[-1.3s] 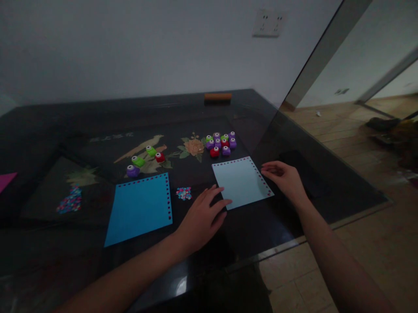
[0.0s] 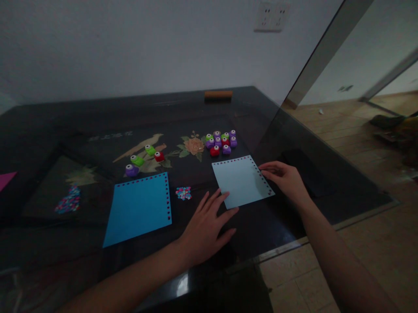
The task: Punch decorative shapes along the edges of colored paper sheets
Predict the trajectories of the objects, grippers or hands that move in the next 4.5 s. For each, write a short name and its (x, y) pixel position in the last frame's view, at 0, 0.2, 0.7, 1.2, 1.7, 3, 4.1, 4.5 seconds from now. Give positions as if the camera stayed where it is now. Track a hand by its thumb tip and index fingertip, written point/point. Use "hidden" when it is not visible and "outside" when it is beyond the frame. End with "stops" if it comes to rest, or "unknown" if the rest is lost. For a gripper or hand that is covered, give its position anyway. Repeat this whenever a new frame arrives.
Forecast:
bright blue paper sheet: (140, 207) (140, 207) (140, 207) (140, 207) (140, 207) (139, 206) (137, 190) (144, 187)
left hand: (232, 230)/(239, 210) (231, 230)/(239, 209) (233, 227)/(241, 211) (133, 185)/(141, 177) (125, 190)/(130, 180) (127, 194)/(125, 182) (129, 194)/(136, 180) (139, 200)/(146, 182)
right hand: (261, 172)/(260, 168) (261, 172)/(260, 168) (264, 170)/(263, 167) (262, 166)/(263, 162) (177, 175)/(172, 167) (159, 190)/(161, 174) (153, 162)/(168, 162) (158, 158)/(168, 157)

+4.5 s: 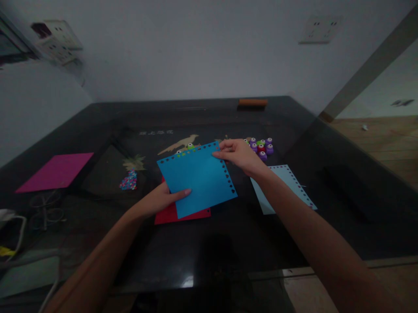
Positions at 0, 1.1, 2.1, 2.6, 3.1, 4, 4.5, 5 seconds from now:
bright blue paper sheet: (198, 178) (213, 187) (230, 162) (235, 156) (238, 151) (241, 146) (240, 146) (236, 148)
purple craft punch: (176, 164) (176, 164) (171, 162) (191, 164) (205, 175) (217, 190) stops
left hand: (191, 189)/(190, 175) (189, 179)/(189, 188) (178, 164)/(174, 160) (197, 171)/(195, 161) (204, 173)/(207, 169) (221, 195)/(218, 186) stops
right hand: (212, 155)/(218, 155) (228, 192)/(234, 190) (237, 180)/(236, 169) (239, 175)/(238, 166) (238, 174)/(238, 167) (240, 173)/(243, 180) (240, 173)/(242, 181) (237, 176)/(239, 180)

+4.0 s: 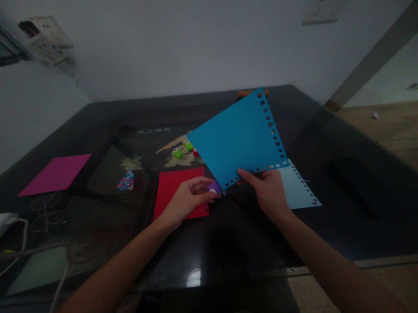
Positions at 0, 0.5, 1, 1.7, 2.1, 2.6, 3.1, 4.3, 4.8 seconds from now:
bright blue paper sheet: (238, 142) (236, 142) (232, 144) (231, 143) stops
right hand: (237, 170)/(241, 178) (237, 171)/(240, 178) (234, 173)/(237, 177) (231, 172)/(233, 175) (227, 176)/(231, 177) (223, 180)/(229, 183) (223, 180)/(229, 183) (223, 179)/(229, 184) (222, 179)/(227, 181)

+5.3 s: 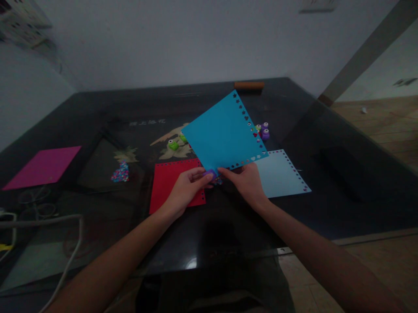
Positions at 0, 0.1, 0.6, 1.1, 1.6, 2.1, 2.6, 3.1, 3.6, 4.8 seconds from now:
bright blue paper sheet: (224, 134) (224, 134) (224, 133) (228, 135) (228, 136) (229, 142) (230, 150) (235, 150) (239, 149) (241, 149)
purple craft punch: (212, 176) (212, 176) (211, 176) (211, 175) (211, 175) (212, 176) (213, 176) (212, 178) (211, 180) (213, 184)
left hand: (214, 175)/(214, 173) (214, 175)/(215, 172) (214, 174)/(215, 173) (214, 174)/(215, 174) (215, 174)/(215, 176) (216, 175)/(217, 174) (215, 175)/(216, 173) (216, 179)/(215, 174) (213, 188)/(217, 173) (209, 190)/(221, 175)
right hand: (218, 169)/(223, 172) (218, 168)/(223, 171) (218, 169)/(222, 172) (218, 169)/(220, 165) (217, 170)/(220, 163) (218, 168)/(221, 160) (219, 168)/(222, 161) (222, 166)/(226, 163) (225, 165)/(230, 165) (228, 163)/(232, 163)

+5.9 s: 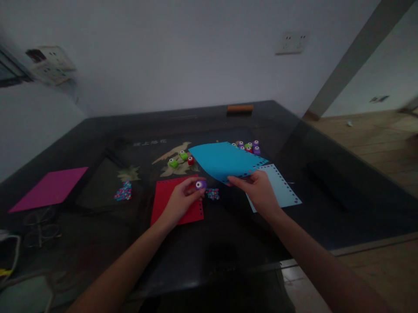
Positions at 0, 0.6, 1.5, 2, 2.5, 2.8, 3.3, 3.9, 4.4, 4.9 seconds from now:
bright blue paper sheet: (227, 160) (297, 168) (300, 165) (301, 165) (299, 165) (285, 167) (255, 182) (257, 183) (274, 177) (269, 184)
purple craft punch: (201, 184) (210, 185) (228, 154) (231, 156) (232, 155) (236, 156) stops
left hand: (205, 190)/(205, 181) (212, 189)/(213, 184) (231, 156)/(230, 155) (229, 161)/(233, 153) (231, 161)/(232, 153) (235, 169)/(238, 166) (240, 186)/(239, 187) (240, 186)/(240, 190) (241, 197)/(247, 187) (246, 200)/(248, 186)
right hand: (227, 178)/(227, 177) (304, 179)/(304, 177) (308, 180)/(305, 174) (307, 179)/(305, 175) (309, 179)/(305, 174) (302, 181)/(296, 174) (276, 181)/(276, 184) (278, 181)/(280, 177) (293, 177)/(291, 173) (286, 182)/(286, 175)

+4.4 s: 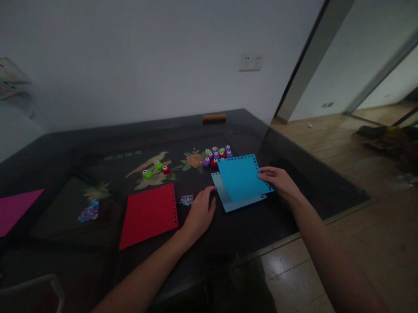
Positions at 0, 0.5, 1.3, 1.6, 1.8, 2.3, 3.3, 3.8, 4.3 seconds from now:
bright blue paper sheet: (244, 177) (239, 184) (237, 187) stops
left hand: (214, 199)/(218, 189) (219, 201)/(220, 188) (221, 203)/(222, 190) (222, 203)/(222, 190) (222, 204)/(222, 191) (222, 204)/(223, 191) (222, 205)/(222, 191) (228, 216)/(230, 198) (227, 212)/(229, 199)

